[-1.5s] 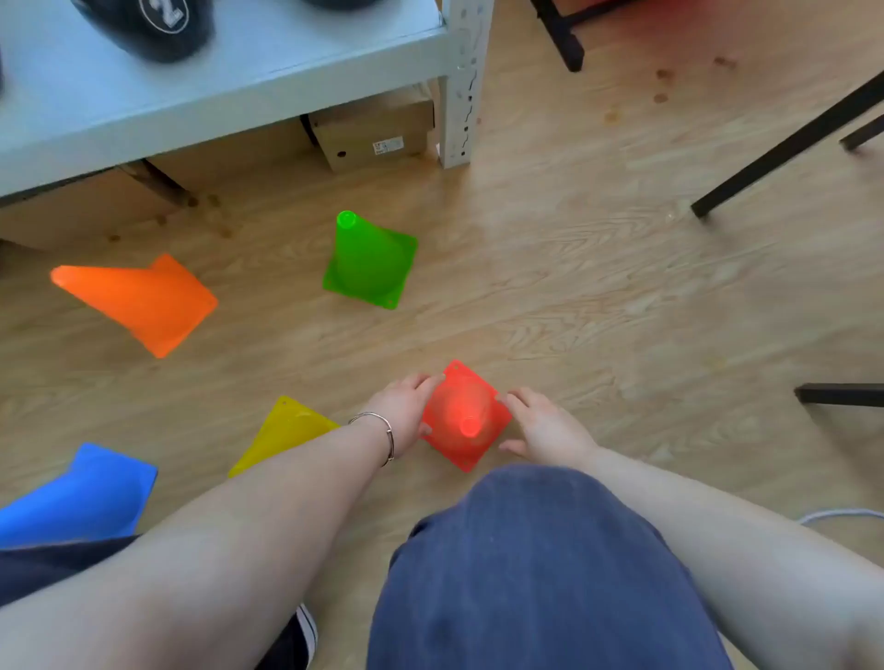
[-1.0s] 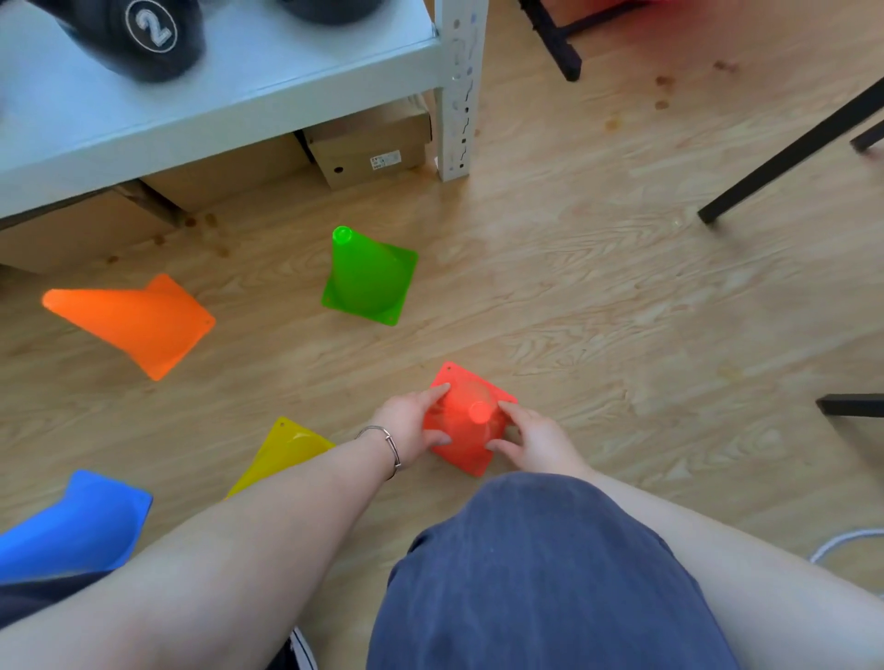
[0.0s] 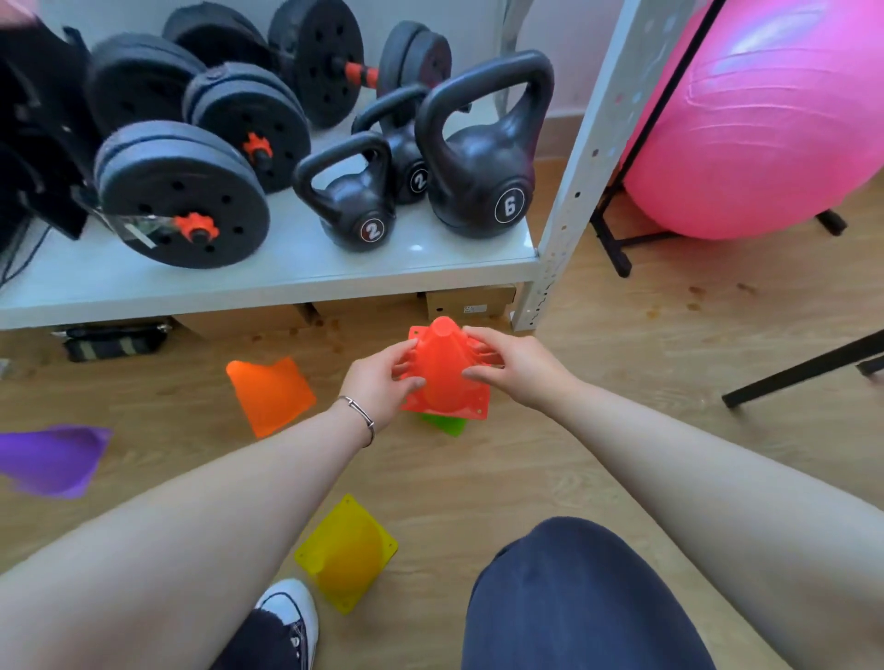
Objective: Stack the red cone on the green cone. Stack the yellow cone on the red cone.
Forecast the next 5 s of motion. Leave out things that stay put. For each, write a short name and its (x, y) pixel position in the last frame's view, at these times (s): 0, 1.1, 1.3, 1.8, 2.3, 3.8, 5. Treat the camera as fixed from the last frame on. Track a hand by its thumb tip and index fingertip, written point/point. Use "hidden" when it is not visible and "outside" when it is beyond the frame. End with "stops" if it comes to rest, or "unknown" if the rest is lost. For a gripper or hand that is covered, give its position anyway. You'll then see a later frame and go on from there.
red cone: (446, 365) (439, 387) (443, 389) (448, 406) (454, 414) (437, 428) (437, 428)
yellow cone: (344, 554) (344, 554) (344, 554) (344, 554) (344, 554) (344, 554) (331, 538)
left hand: (420, 385)/(418, 341) (423, 394)/(431, 363) (428, 394)/(434, 364) (440, 423)/(432, 392) (442, 429)/(437, 397) (293, 432)/(258, 387) (334, 565)/(306, 536)
right hand: (464, 376)/(465, 330) (449, 395)/(460, 368) (453, 399)/(463, 370) (462, 422)/(465, 384) (463, 431)/(469, 394) (385, 394)/(372, 347) (365, 537)/(335, 498)

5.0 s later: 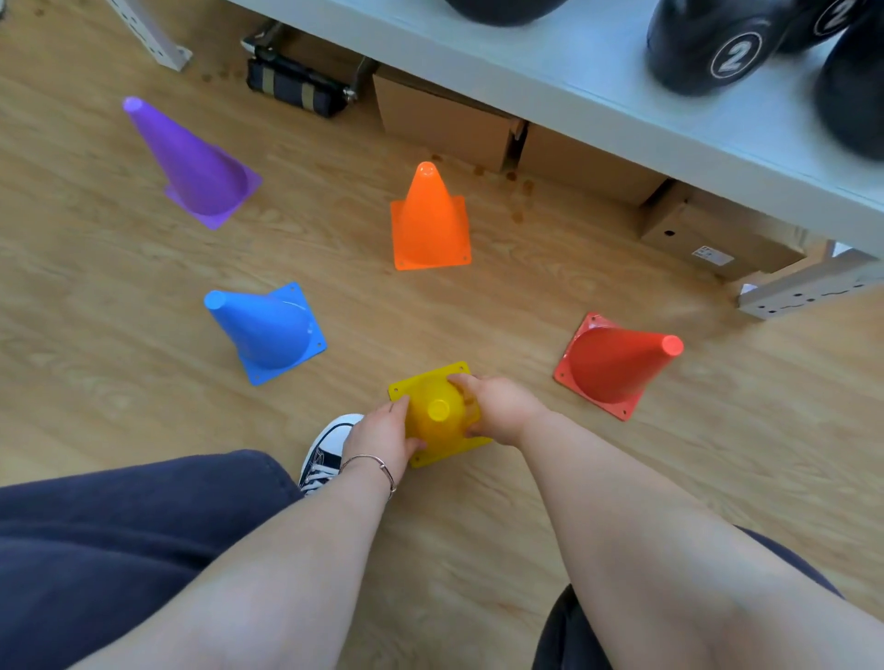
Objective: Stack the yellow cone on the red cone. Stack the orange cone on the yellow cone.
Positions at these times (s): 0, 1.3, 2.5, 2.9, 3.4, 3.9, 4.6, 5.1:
yellow cone: (438, 412) (634, 258) (622, 360) (611, 362) (608, 362) (587, 374) stops
left hand: (423, 436)/(404, 391) (578, 280)/(575, 213) (604, 365)/(609, 326) (597, 366)/(606, 327) (601, 366)/(603, 332) (636, 306)/(642, 235) (585, 94)/outside (400, 161)/(372, 79)
right hand: (469, 432)/(453, 373) (618, 300)/(643, 220) (636, 387)/(662, 352) (627, 386)/(656, 360) (635, 386)/(658, 356) (714, 335)/(773, 283) (673, 159)/(753, 74) (523, 167)/(562, 88)

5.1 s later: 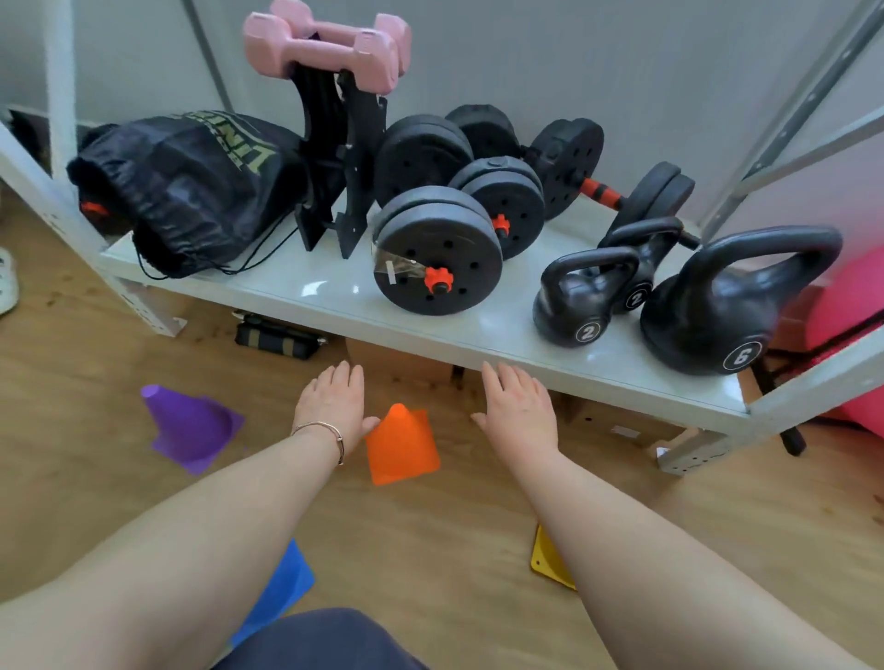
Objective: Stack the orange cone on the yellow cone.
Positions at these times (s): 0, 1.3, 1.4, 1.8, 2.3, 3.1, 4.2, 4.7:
orange cone: (402, 442) (407, 445) (414, 443) (464, 430) (568, 450) (604, 532) (588, 546) (578, 543)
left hand: (381, 417)/(356, 363) (393, 460)/(390, 432) (400, 459)/(398, 425) (448, 442)/(443, 401) (546, 458)/(545, 409) (582, 534)/(582, 494) (568, 548)/(567, 518) (577, 542)/(567, 498)
right hand: (474, 415)/(490, 363) (419, 451)/(425, 423) (427, 450)/(432, 421) (487, 439)/(488, 405) (598, 464)/(598, 423) (626, 548)/(633, 516) (605, 571)/(610, 527) (642, 557)/(642, 518)

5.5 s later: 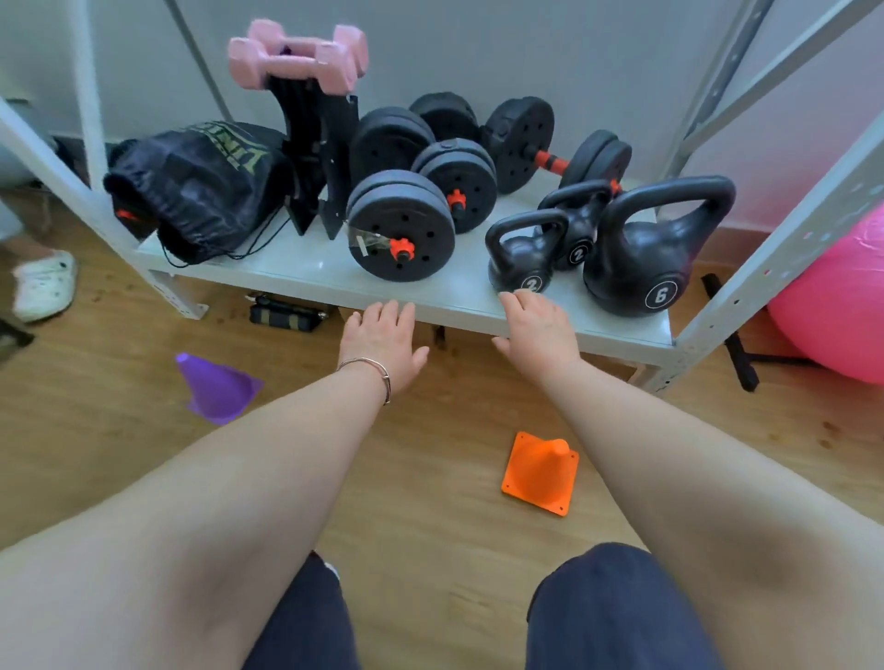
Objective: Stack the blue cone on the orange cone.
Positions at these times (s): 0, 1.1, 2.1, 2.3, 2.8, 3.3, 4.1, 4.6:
blue cone: (283, 492) (283, 492) (286, 485) (310, 466) (401, 402) (523, 409) (547, 458) (544, 465)
left hand: (426, 344)/(407, 302) (201, 484)/(184, 458) (273, 510)/(260, 485) (292, 491)/(282, 462) (379, 420)/(375, 384) (501, 420)/(501, 381) (530, 467)/(537, 437) (528, 470)/(534, 443)
right hand: (496, 339)/(507, 308) (284, 442)/(285, 410) (306, 487)/(299, 454) (326, 473)/(322, 438) (416, 421)/(418, 383) (538, 434)/(543, 393) (563, 480)/(574, 449) (562, 487)/(573, 456)

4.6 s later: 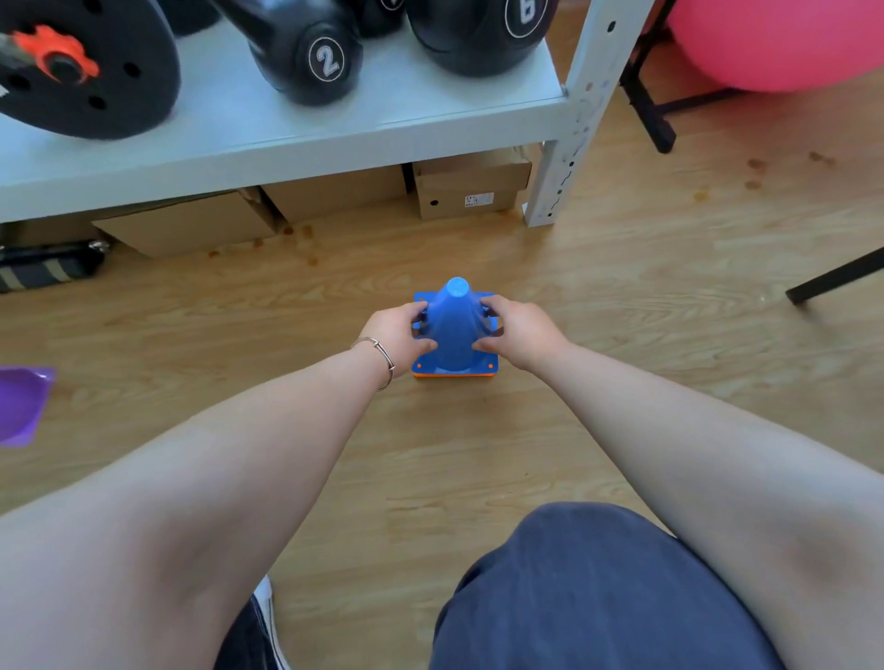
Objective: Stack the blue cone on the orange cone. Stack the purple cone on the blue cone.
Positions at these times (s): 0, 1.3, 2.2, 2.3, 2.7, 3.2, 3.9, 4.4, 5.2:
blue cone: (456, 327) (456, 330) (432, 343) stops
purple cone: (19, 403) (19, 403) (19, 403) (19, 403) (19, 403) (19, 403) (19, 403) (19, 403) (2, 400)
left hand: (430, 342)/(430, 306) (419, 333)/(407, 293) (183, 196)/(103, 129) (152, 206)/(69, 140) (46, 179)/outside outside outside outside outside
right hand: (476, 346)/(482, 303) (488, 330)/(492, 292) (315, 173)/(331, 103) (297, 167)/(318, 103) (170, 135)/(198, 54) outside outside outside outside

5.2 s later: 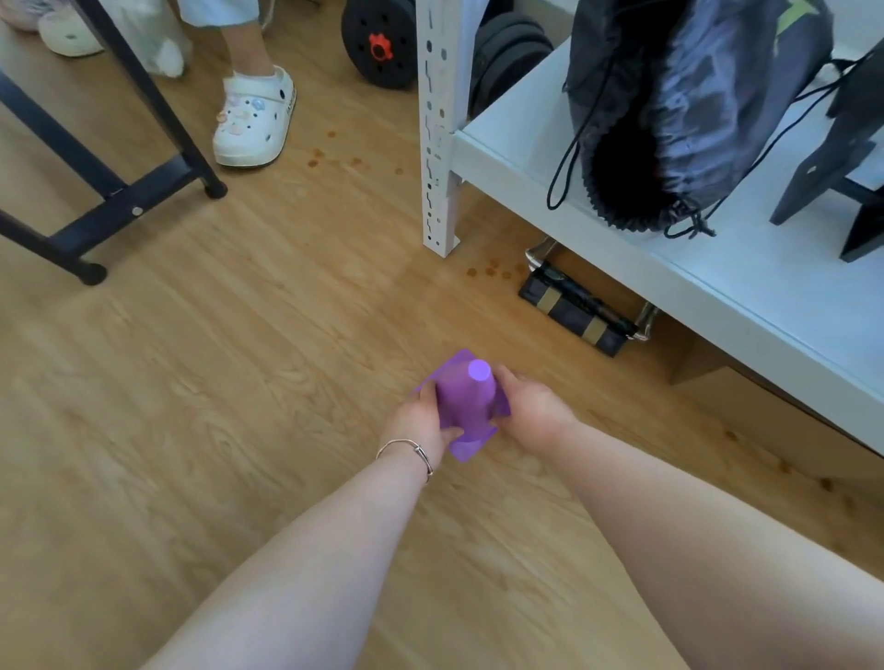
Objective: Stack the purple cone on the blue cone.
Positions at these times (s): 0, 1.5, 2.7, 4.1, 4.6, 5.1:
purple cone: (467, 401) (645, 546) outside outside outside outside
left hand: (456, 430)/(434, 389) (623, 571)/(615, 500) outside outside outside outside
right hand: (496, 415)/(490, 361) (670, 589)/(667, 515) outside outside outside outside

